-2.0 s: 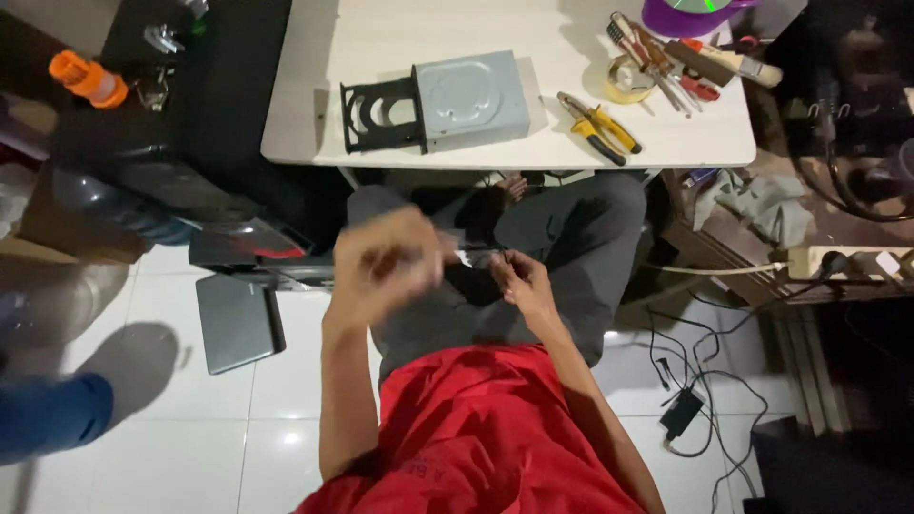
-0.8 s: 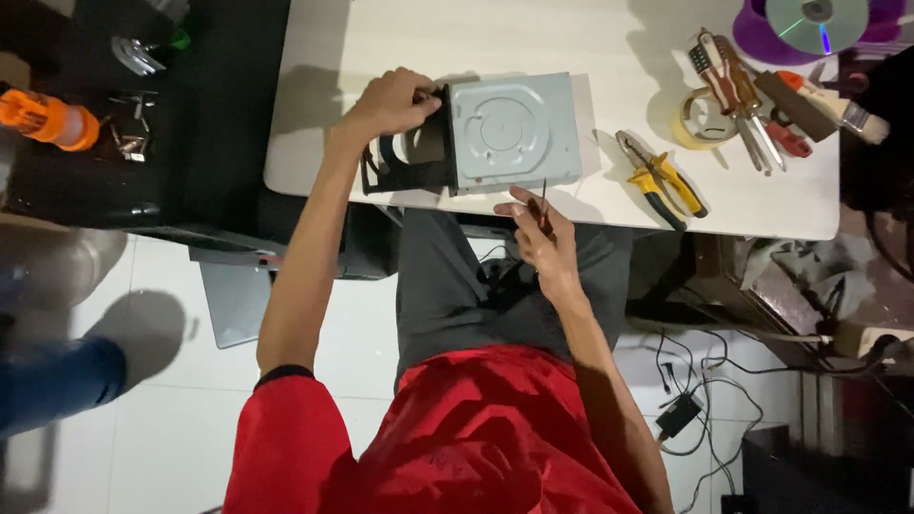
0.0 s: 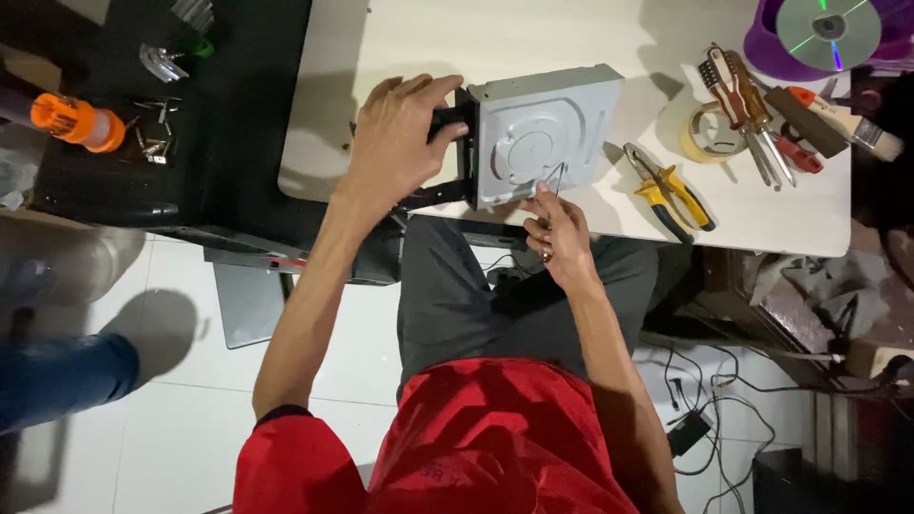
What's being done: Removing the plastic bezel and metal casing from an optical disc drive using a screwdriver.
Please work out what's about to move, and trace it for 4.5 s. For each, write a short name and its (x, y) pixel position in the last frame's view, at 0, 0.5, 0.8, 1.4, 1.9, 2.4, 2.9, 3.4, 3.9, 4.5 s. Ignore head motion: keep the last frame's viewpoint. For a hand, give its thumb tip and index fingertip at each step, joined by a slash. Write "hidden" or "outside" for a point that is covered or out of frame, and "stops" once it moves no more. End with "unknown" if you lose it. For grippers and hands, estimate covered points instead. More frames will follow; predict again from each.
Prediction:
grey optical disc drive with black tray: (517, 140) (524, 154) (520, 156) (512, 149) (515, 176) (547, 150) (522, 162) (517, 151) (528, 156) (515, 139)
small red-handled screwdriver: (553, 186) (574, 216) (559, 181) (499, 171) (517, 139) (527, 153) (537, 166) (547, 180) (525, 200) (486, 179)
left hand: (462, 128)/(459, 82) (465, 165)/(463, 121) (457, 178)/(458, 135) (476, 188)/(465, 132) (473, 185)/(466, 148) (474, 187)/(460, 158) (452, 189)/(466, 171) (453, 190)/(465, 158) (471, 185)/(468, 155) (446, 190)/(465, 163)
right hand: (538, 183)/(533, 207) (540, 208)/(549, 235) (553, 184)/(548, 175) (523, 172)/(509, 180) (515, 152)/(504, 157) (446, 174)/(461, 202) (450, 183)/(450, 219) (538, 180)/(507, 173) (511, 203)/(497, 190) (529, 171)/(499, 182)

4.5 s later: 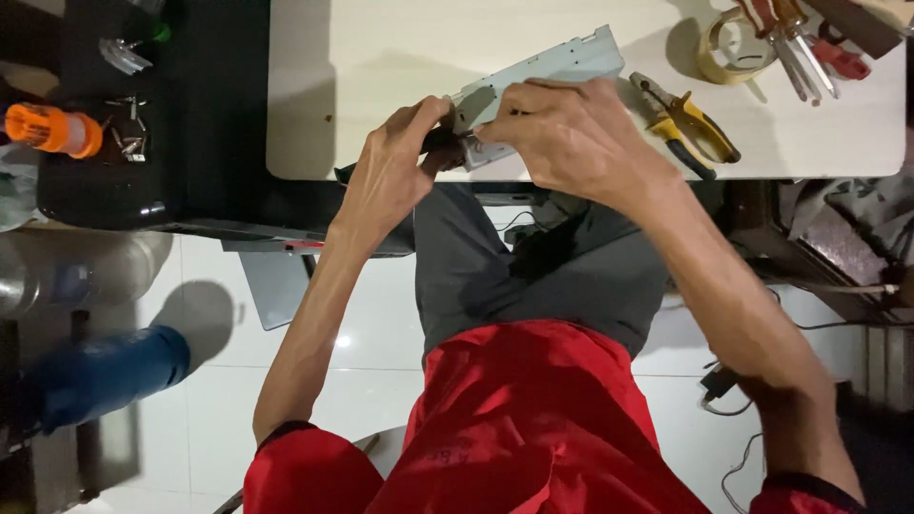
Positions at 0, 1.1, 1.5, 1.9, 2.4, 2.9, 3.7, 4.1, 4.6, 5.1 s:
grey optical disc drive with black tray: (503, 84) (519, 85) (516, 85) (518, 92) (522, 87) (525, 88) (527, 86) (523, 85) stops
small red-handled screwdriver: (474, 134) (537, 132) (482, 140) (489, 154) (521, 144) (482, 140) (524, 144) (515, 142) (503, 137) (498, 136)
left hand: (435, 152)/(448, 119) (459, 143)/(454, 119) (436, 142)/(456, 115) (454, 134)/(454, 114) (459, 135)/(459, 118) (450, 135)/(461, 116) (459, 135)/(459, 120) (459, 135)/(457, 119) (447, 119)/(453, 96) (447, 118)/(452, 91)
right hand: (521, 119)/(489, 135) (510, 138)/(487, 134) (529, 143)/(482, 139) (511, 184)/(480, 149) (510, 141)/(488, 136) (532, 160)/(482, 145) (509, 139)/(484, 131) (510, 139)/(479, 128) (501, 139)/(471, 119) (508, 138)/(470, 116)

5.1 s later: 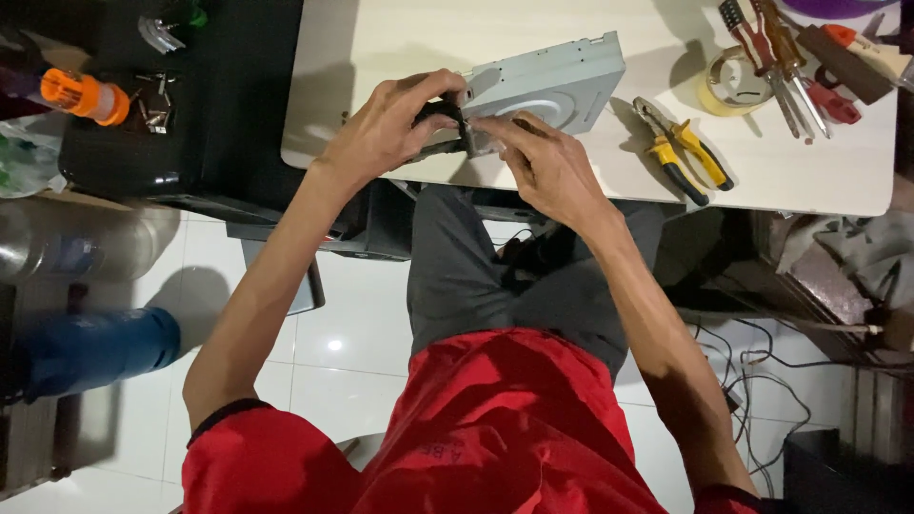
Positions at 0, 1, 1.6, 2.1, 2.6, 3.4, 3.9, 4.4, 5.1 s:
grey optical disc drive with black tray: (521, 93) (524, 90) (521, 91) (522, 91) (539, 119) (542, 111) (544, 121) (547, 119) (539, 109)
small red-handled screwdriver: (500, 141) (526, 151) (532, 145) (523, 151) (533, 168) (507, 158) stops
left hand: (454, 121)/(460, 94) (451, 120)/(464, 93) (456, 124)/(462, 96) (451, 121)/(461, 98) (469, 142)/(476, 107) (471, 136)/(481, 111) (473, 143)/(481, 115) (470, 140)/(483, 111) (459, 127)/(476, 103)
right hand: (509, 144)/(475, 120) (500, 141)/(487, 129) (510, 134)/(494, 124) (507, 151)/(485, 135) (523, 168)/(512, 145) (502, 150)/(482, 138) (527, 165)/(510, 149) (527, 164)/(510, 149) (517, 163)/(501, 143)

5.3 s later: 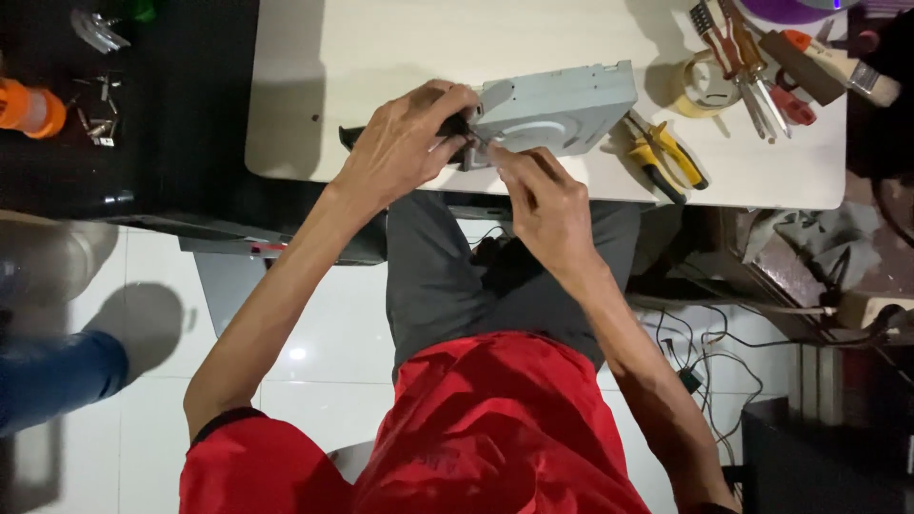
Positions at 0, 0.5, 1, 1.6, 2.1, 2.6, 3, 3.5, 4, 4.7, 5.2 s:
grey optical disc drive with black tray: (531, 114) (520, 103) (530, 107) (532, 99) (531, 93) (521, 87) (534, 86) (484, 100) (486, 126) (498, 107) (509, 46)
small red-handled screwdriver: (493, 151) (488, 137) (496, 171) (479, 169) (531, 155) (521, 154) (499, 153) (561, 223) (545, 201) (597, 111) (617, 52)
left hand: (458, 133)/(468, 108) (446, 136)/(467, 116) (451, 131)/(468, 106) (457, 129)/(471, 113) (431, 135)/(471, 108) (451, 137)/(461, 110) (469, 125)/(465, 97) (449, 94)/(437, 96) (434, 134)/(420, 147) (426, 149)/(423, 95) (481, 73)/(440, 8)
right hand: (506, 169)/(492, 149) (514, 145)/(493, 138) (485, 191)/(482, 152) (469, 189)/(481, 156) (513, 156)/(493, 136) (503, 147)/(479, 140) (502, 162)/(493, 131) (542, 220)/(546, 234) (512, 220)/(549, 172) (556, 124)/(571, 85) (557, 83)/(614, 70)

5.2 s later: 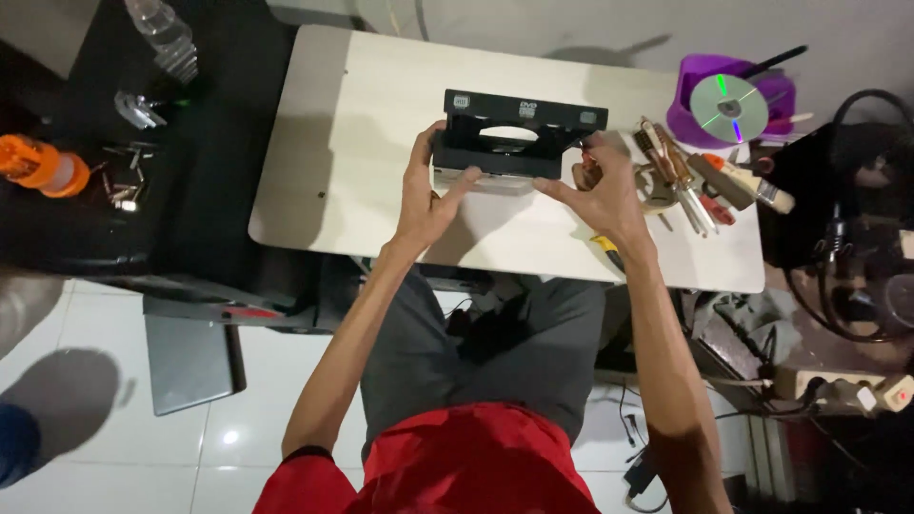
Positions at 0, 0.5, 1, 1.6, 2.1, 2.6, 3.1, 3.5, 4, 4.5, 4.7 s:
grey optical disc drive with black tray: (503, 151) (498, 140) (496, 139) (493, 135) (500, 119) (500, 116) (499, 118) (498, 119) (497, 119) (489, 134) (484, 147)
small red-handled screwdriver: (587, 163) (581, 134) (580, 140) (578, 144) (587, 151) (595, 121) (589, 105) (587, 129) (584, 128) (596, 175) (551, 194)
left hand: (481, 170)/(450, 120) (486, 134)/(469, 111) (480, 120)/(465, 110) (479, 113)/(461, 115) (484, 79)/(470, 83) (489, 66)/(475, 77) (489, 65)/(475, 76) (485, 69)/(474, 76) (482, 72)/(474, 72) (478, 91)/(474, 89) (468, 103)/(467, 101)
right hand: (539, 182)/(585, 175) (541, 149)/(560, 134) (542, 141)/(556, 134) (548, 139)/(567, 151) (586, 161)/(584, 135) (589, 126)/(583, 111) (591, 105)/(579, 102) (586, 125)/(569, 106) (583, 127)/(568, 115) (546, 167)/(569, 150) (509, 192)/(536, 174)

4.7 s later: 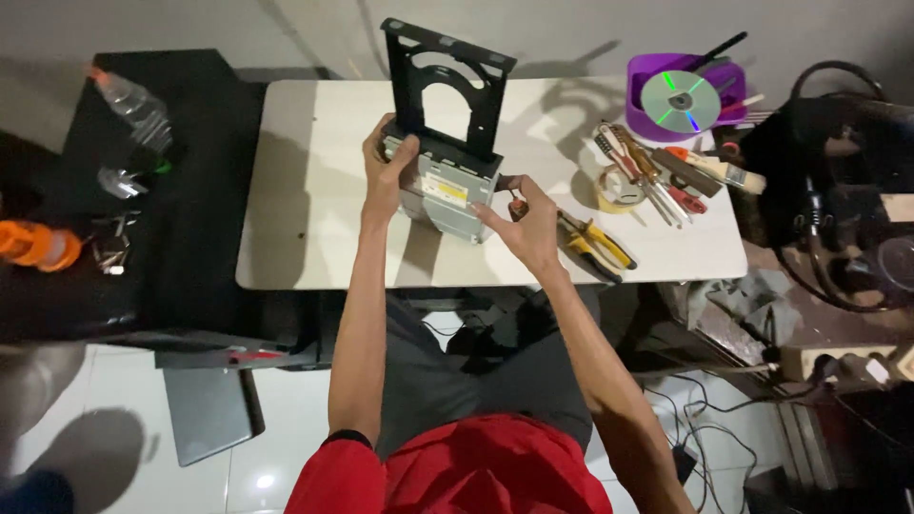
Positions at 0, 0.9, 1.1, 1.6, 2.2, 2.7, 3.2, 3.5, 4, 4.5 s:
grey optical disc drive with black tray: (447, 168) (449, 213) (445, 230) (451, 239) (449, 237) (452, 236) (447, 236) (450, 236) (452, 237) (479, 239)
small red-handled screwdriver: (516, 204) (458, 256) (441, 285) (444, 296) (440, 275) (440, 284) (437, 284) (467, 294) (524, 328) (549, 291)
left hand: (419, 131)/(420, 129) (402, 262)/(419, 263) (399, 284)/(415, 277) (426, 300)/(429, 290) (412, 302)/(401, 289) (415, 292)/(407, 284) (412, 292)/(408, 286) (412, 292)/(407, 287) (421, 312)/(424, 303) (493, 290)/(477, 209)
right hand: (474, 207)/(499, 187) (458, 255)/(457, 236) (446, 274)/(445, 264) (455, 286)/(452, 280) (459, 286)/(445, 276) (450, 296)/(442, 289) (446, 291)/(443, 286) (467, 299)/(462, 295) (509, 322)/(513, 332) (524, 291)/(527, 291)

